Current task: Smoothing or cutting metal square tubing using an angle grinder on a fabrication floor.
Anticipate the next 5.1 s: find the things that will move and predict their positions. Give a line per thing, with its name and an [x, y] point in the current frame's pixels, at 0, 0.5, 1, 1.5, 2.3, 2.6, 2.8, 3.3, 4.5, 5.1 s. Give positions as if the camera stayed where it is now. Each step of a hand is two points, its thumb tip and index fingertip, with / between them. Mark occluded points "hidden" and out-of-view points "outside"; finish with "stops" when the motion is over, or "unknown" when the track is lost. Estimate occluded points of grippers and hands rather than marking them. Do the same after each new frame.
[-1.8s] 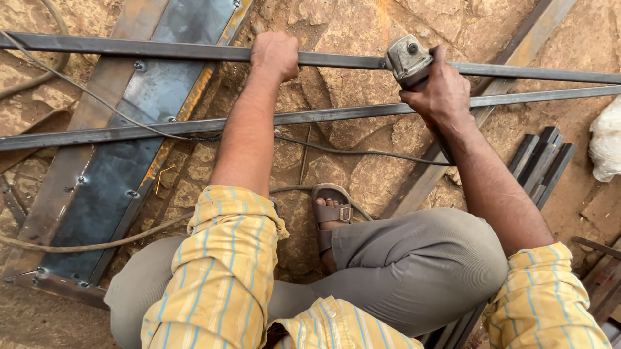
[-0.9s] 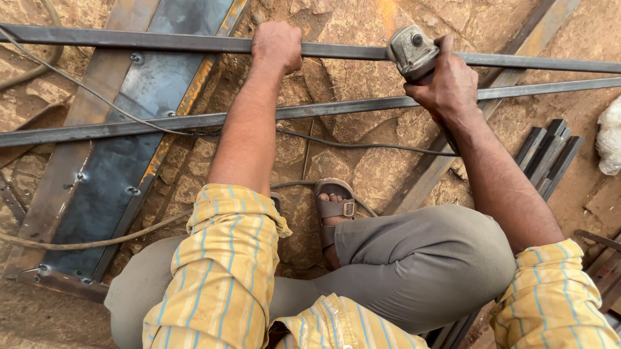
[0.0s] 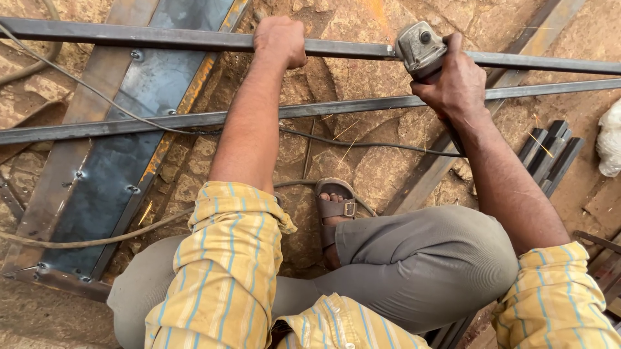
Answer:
red and grey angle grinder: [437, 80] [437, 78] [440, 78] [441, 79] [441, 94] [438, 95] [436, 97] stops
left hand: [297, 58]/[288, 47] [297, 61]/[289, 47] [299, 63]/[291, 49] [296, 63]/[290, 52] [296, 40]/[292, 47] [294, 43]/[290, 49] [293, 43]/[289, 48] [294, 40]/[289, 48] [292, 46]/[288, 54] [291, 54]/[286, 54]

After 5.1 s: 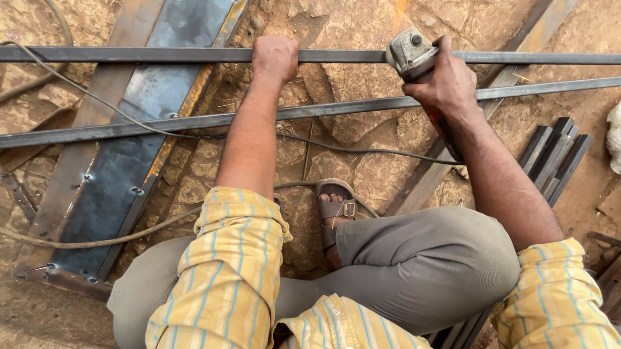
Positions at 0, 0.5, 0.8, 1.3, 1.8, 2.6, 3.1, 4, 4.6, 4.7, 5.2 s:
red and grey angle grinder: [429, 95] [425, 95] [427, 95] [435, 93] [429, 93] [430, 85] [433, 83] [439, 89] stops
left hand: [289, 57]/[284, 57] [301, 45]/[297, 46] [298, 59]/[291, 51] [297, 54]/[290, 53] [304, 50]/[299, 52] [303, 54]/[298, 55] [304, 54]/[299, 54] [302, 63]/[297, 57] [301, 43]/[298, 39] [302, 43]/[298, 46] [302, 38]/[298, 44]
right hand: [409, 89]/[439, 46] [408, 93]/[439, 52] [409, 93]/[441, 52] [414, 85]/[447, 45] [411, 86]/[445, 44] [412, 82]/[442, 38] [413, 80]/[443, 35] [420, 81]/[455, 37] stops

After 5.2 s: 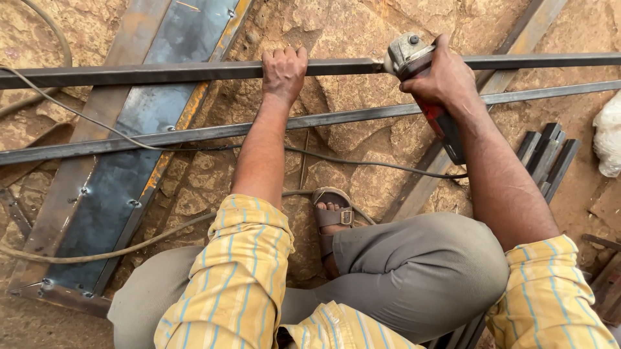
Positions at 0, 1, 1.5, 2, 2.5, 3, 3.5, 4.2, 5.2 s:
red and grey angle grinder: [430, 98] [425, 96] [418, 99] [419, 98] [422, 99] [432, 100] [420, 99] [418, 95] [444, 109]
square steel tube with weld patch: [376, 66] [373, 60] [369, 59] [370, 60] [373, 60] [375, 52] [372, 50] [370, 52] [376, 58]
left hand: [295, 53]/[290, 59] [293, 75]/[291, 69] [296, 74]/[289, 66] [294, 75]/[291, 68] [295, 69]/[292, 54] [302, 73]/[288, 50] [288, 67]/[287, 60] [291, 73]/[287, 64] [311, 81]/[293, 47]
right hand: [406, 89]/[438, 49] [406, 92]/[440, 51] [401, 95]/[433, 52] [401, 94]/[433, 51] [402, 94]/[432, 52] [413, 86]/[448, 53] [400, 90]/[431, 55] [399, 87]/[430, 51] [428, 91]/[465, 68]

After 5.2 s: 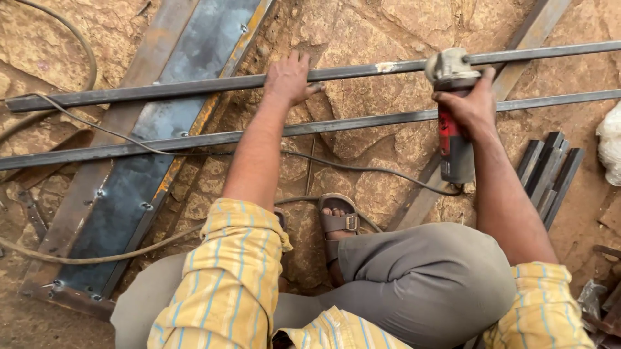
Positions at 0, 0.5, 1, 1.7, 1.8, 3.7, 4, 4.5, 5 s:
red and grey angle grinder: [453, 116] [456, 127] [451, 140] [433, 116] [432, 116] [466, 65] [327, 44] [122, 48] outside
square steel tube with weld patch: [384, 68] [377, 58] [375, 50] [382, 44] stops
left hand: [320, 91]/[303, 59] [311, 78]/[294, 65] [311, 59]/[290, 51] [377, 157]/[411, 138] [371, 161]/[411, 138] [276, 183]/[250, 125] [268, 144]/[221, 37] [95, 39]/[86, 26] outside
right hand: [436, 99]/[474, 75] [466, 102]/[474, 89] [491, 128]/[465, 111] [468, 97]/[431, 71] [469, 96]/[432, 68] [518, 42]/[499, 30] [331, 49]/[316, 21] [294, 175]/[268, 146] [389, 195]/[372, 177]

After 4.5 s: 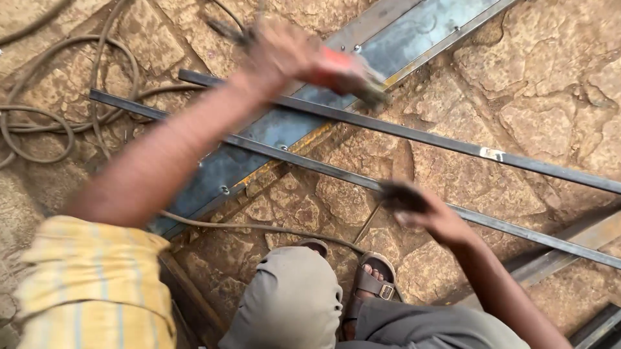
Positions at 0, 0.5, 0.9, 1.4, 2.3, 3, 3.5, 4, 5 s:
red and grey angle grinder: [325, 68] outside outside outside outside stops
square steel tube with weld patch: [491, 154] [491, 154] [491, 154] [491, 154] [491, 154] [491, 154] [491, 154] [491, 154] [490, 139]
long plain square steel tube: [430, 203] [430, 203] [430, 203] [430, 203] [430, 203] [448, 168] [469, 177] [513, 206] [506, 231]
left hand: [304, 54]/[307, 44] [231, 27]/outside [223, 26]/outside [215, 21]/outside [258, 83]/[258, 51] [227, 96]/[222, 66] [223, 86]/[216, 63] [271, 153]/[267, 131] [223, 87]/[205, 34]
right hand: [395, 219]/[380, 184] [459, 285]/[446, 259] [441, 283]/[426, 258] [432, 273]/[420, 250] [472, 199]/[454, 196] [477, 189]/[474, 184] [478, 183]/[466, 180] [570, 223]/[547, 218] [583, 166]/[567, 164]

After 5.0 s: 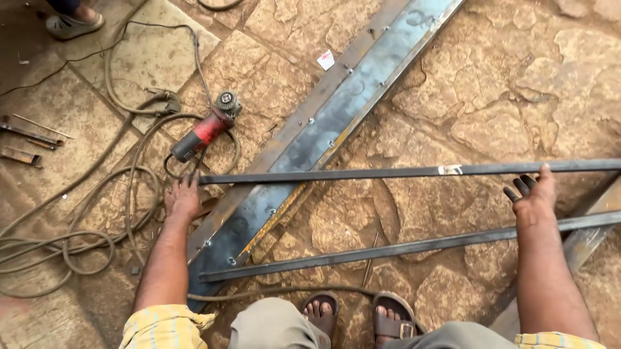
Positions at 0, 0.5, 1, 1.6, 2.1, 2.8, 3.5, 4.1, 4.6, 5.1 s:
square steel tube with weld patch: [449, 171] [447, 181] [443, 182] [526, 56] outside outside outside outside [458, 118] [433, 78]
left hand: [215, 201]/[194, 168] [197, 199]/[191, 177] [166, 243]/[162, 227] [287, 234]/[277, 219] [525, 338]/outside outside outside outside [355, 233]/[333, 216] [245, 263]/[231, 248]
right hand: [545, 166]/[535, 168] [573, 171]/[549, 172] [591, 158]/[552, 153] [556, 80]/[571, 70] outside outside/[556, 309] outside outside/[605, 256] [361, 244]/[365, 223] [382, 306]/[372, 265]

